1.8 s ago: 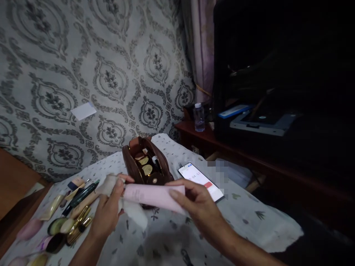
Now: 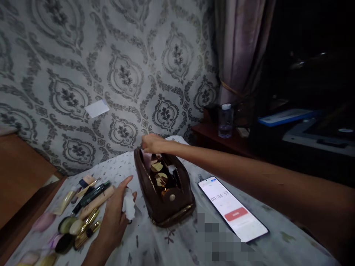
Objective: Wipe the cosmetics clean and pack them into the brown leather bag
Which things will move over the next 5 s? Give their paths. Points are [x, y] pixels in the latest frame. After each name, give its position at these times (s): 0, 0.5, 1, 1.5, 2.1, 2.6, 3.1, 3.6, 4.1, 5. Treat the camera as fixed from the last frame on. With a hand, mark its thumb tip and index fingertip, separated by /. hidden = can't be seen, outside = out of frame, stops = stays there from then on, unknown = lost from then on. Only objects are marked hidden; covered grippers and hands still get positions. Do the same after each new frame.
white wipe: [129, 205] [122, 256] [89, 222] [90, 226] [91, 230] [70, 254] [92, 247] outside hidden hidden
black cosmetic tube with silver neck: [81, 194] [81, 194] [81, 194] [80, 194] [106, 208] [99, 244] [107, 247] [103, 262] [98, 252] [100, 250]
left hand: [128, 199]/[130, 177] [121, 265]/[126, 230] [82, 231]/[92, 218] [80, 202]/[79, 198] [90, 225]/[96, 215] [68, 247]/[77, 239] [85, 256]/[95, 240] [92, 237]/[96, 235] unknown

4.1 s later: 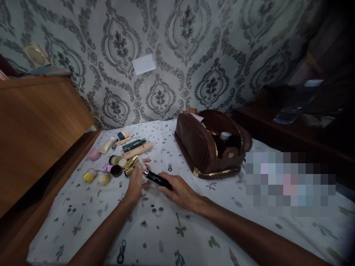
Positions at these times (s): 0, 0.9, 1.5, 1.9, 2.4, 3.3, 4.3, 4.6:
white wipe: hidden hidden [153, 177] [159, 183] [166, 192] [134, 201] [137, 205] [145, 202]
black cosmetic tube with silver neck: [157, 180] [160, 178] [152, 182] [149, 196] [149, 197] [151, 196] [150, 198] [154, 199]
right hand: [159, 186]/[158, 186] [160, 182]/[157, 177] [161, 180]/[161, 169] [164, 191]/[167, 191] [168, 192]/[169, 193] [165, 195]/[168, 196] [166, 197]/[167, 196] [165, 195]/[169, 200]

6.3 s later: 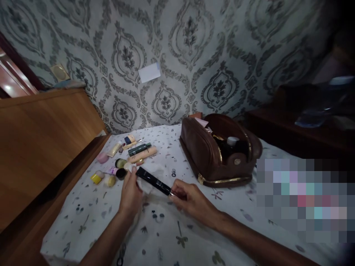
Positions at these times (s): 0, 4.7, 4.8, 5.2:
white wipe: [135, 176] [184, 177] [182, 176] [175, 173]
left hand: [136, 165]/[140, 162] [187, 174]/[186, 171] [187, 174]/[186, 171] [172, 174]/[178, 171]
right hand: [167, 197]/[174, 197] [237, 120]/[233, 114] [241, 125]/[237, 121] [210, 211]/[206, 217]

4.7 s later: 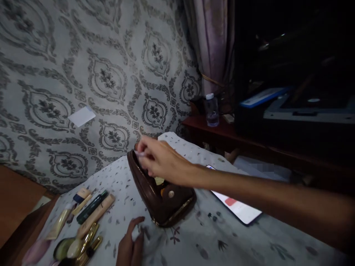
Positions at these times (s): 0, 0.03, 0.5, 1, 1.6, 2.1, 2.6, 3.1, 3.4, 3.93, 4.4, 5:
white wipe: [138, 231] [136, 229] [126, 231] [112, 241] [93, 254] outside outside outside outside outside outside outside
dark green bottle: [92, 208] [92, 208] [92, 208] [93, 202] [103, 231] outside outside outside outside outside outside outside
left hand: [139, 226]/[142, 217] [139, 226]/[142, 217] [123, 236]/[130, 224] [93, 207]/[94, 200] [92, 253]/[96, 228] outside/[90, 256] outside/[121, 251] outside/[92, 261] outside outside/[119, 261] outside outside
right hand: [145, 161]/[139, 158] [145, 168]/[140, 167] outside outside [117, 255]/[119, 230] outside/[123, 262] outside outside outside outside outside outside

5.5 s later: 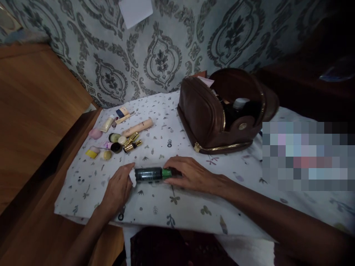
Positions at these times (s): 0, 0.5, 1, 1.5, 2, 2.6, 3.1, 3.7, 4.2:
white wipe: [133, 177] [167, 183] [130, 190] [165, 193] [131, 201] [168, 181] [132, 195] [163, 189] [126, 173]
dark green bottle: [153, 175] [148, 180] [151, 182] [146, 188] [152, 190] [148, 185] [152, 185] [169, 183] [146, 180]
left hand: [128, 176]/[137, 165] [155, 178]/[164, 166] [121, 189]/[133, 173] [156, 190]/[162, 175] [126, 203]/[133, 184] [164, 180]/[165, 166] [126, 197]/[133, 179] [160, 191]/[163, 174] [130, 171]/[138, 165]
right hand: [165, 180]/[165, 173] [169, 182]/[165, 180] [165, 185]/[164, 181] [169, 188]/[166, 186] [164, 194]/[165, 190] [169, 183]/[162, 178] [165, 188]/[164, 182] [170, 185]/[158, 182] [165, 179]/[162, 172]

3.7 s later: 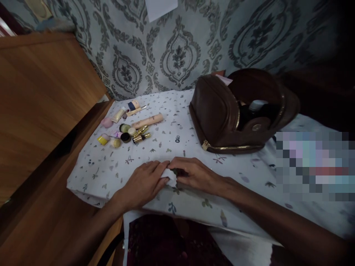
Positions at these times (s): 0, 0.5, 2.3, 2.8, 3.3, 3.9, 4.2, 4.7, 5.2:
white wipe: [169, 177] [136, 159] [185, 145] [164, 141] hidden hidden hidden hidden [231, 44]
dark green bottle: [175, 173] [154, 168] [195, 153] [317, 135] outside outside [310, 63] hidden hidden
left hand: [167, 179]/[170, 164] [140, 157]/[146, 154] [186, 146]/[190, 138] [163, 148]/[169, 134] [207, 98]/[203, 108] [245, 85]/[242, 88] [229, 69]/[226, 74] [226, 68]/[220, 77] [249, 43]/[230, 54]
right hand: [176, 176]/[165, 171] [172, 169]/[170, 162] [184, 155]/[186, 152] [329, 116]/[322, 109] outside outside [311, 52]/[316, 36] [244, 85]/[231, 77] [279, 61]/[267, 66]

